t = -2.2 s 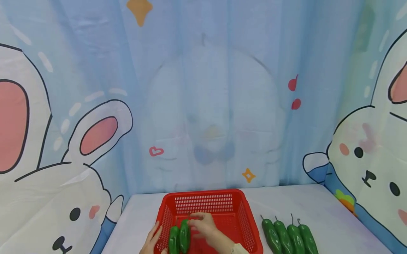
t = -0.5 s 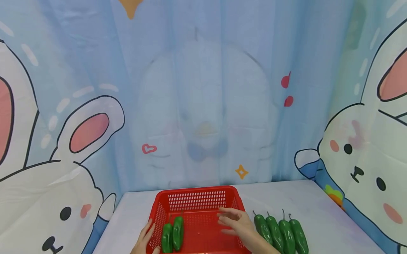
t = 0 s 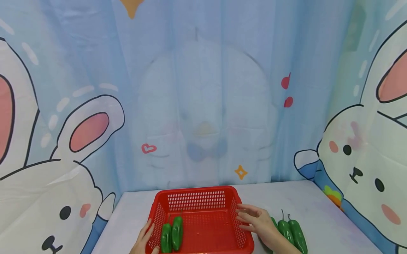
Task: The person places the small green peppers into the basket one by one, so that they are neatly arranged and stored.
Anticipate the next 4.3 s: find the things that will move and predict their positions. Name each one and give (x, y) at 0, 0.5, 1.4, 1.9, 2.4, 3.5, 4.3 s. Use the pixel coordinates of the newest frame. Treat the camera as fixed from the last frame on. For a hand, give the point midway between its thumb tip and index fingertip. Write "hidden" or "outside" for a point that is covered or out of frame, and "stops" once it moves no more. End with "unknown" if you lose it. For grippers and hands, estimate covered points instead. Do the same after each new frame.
right hand: (248, 206) (269, 202) (302, 206) (305, 211) (308, 217) (305, 227) (306, 226)

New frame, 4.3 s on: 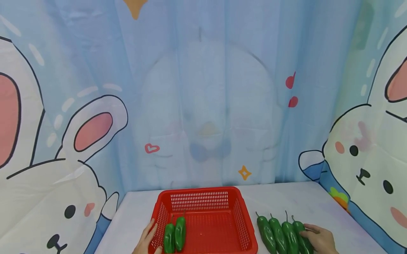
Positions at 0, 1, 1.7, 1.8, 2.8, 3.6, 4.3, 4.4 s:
small green pepper: (303, 238) (294, 223) (272, 212) (267, 211) (228, 207) (203, 219) (195, 229) (195, 231)
right hand: (311, 228) (303, 210) (283, 198) (278, 197) (239, 194) (214, 205) (208, 217) (207, 218)

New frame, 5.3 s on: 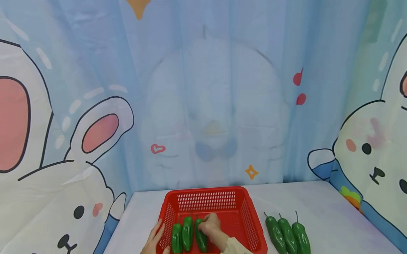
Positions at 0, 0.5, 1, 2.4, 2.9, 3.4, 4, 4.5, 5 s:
right hand: (213, 222) (212, 224) (214, 220) (239, 211) (258, 206) (283, 208) (301, 210) (309, 216) (309, 219)

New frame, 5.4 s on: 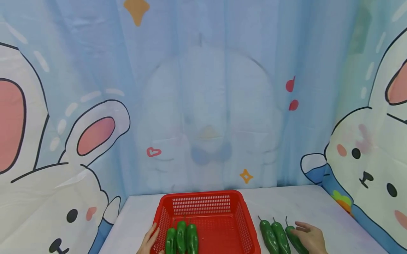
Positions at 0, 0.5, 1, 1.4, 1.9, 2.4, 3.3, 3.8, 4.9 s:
small green pepper: (296, 240) (295, 240) (296, 237) (291, 227) (281, 218) (257, 213) (218, 217) (210, 222) (205, 238)
right hand: (302, 226) (300, 227) (303, 221) (299, 209) (291, 199) (267, 196) (230, 201) (220, 209) (216, 222)

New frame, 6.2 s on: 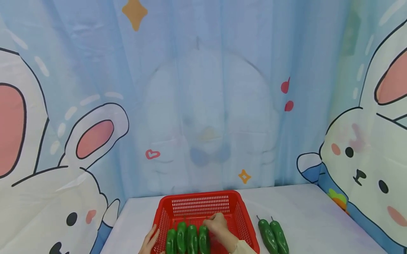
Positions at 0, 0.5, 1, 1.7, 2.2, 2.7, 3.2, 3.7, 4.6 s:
right hand: (218, 218) (235, 187) (248, 182) (262, 189) (276, 197) (285, 208) (288, 214) (289, 221) (289, 222)

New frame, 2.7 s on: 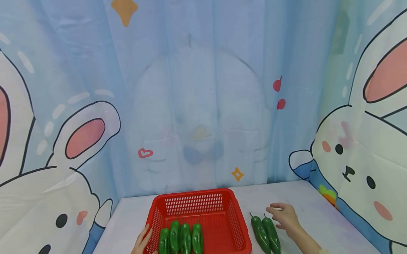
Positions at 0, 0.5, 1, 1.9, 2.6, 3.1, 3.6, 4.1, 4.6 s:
small green pepper: (272, 234) (272, 234) (271, 234) (270, 233) (267, 219) (256, 213) (242, 210) (231, 212) (219, 215)
right hand: (277, 204) (280, 211) (281, 217) (281, 218) (277, 203) (267, 197) (253, 195) (242, 197) (232, 199)

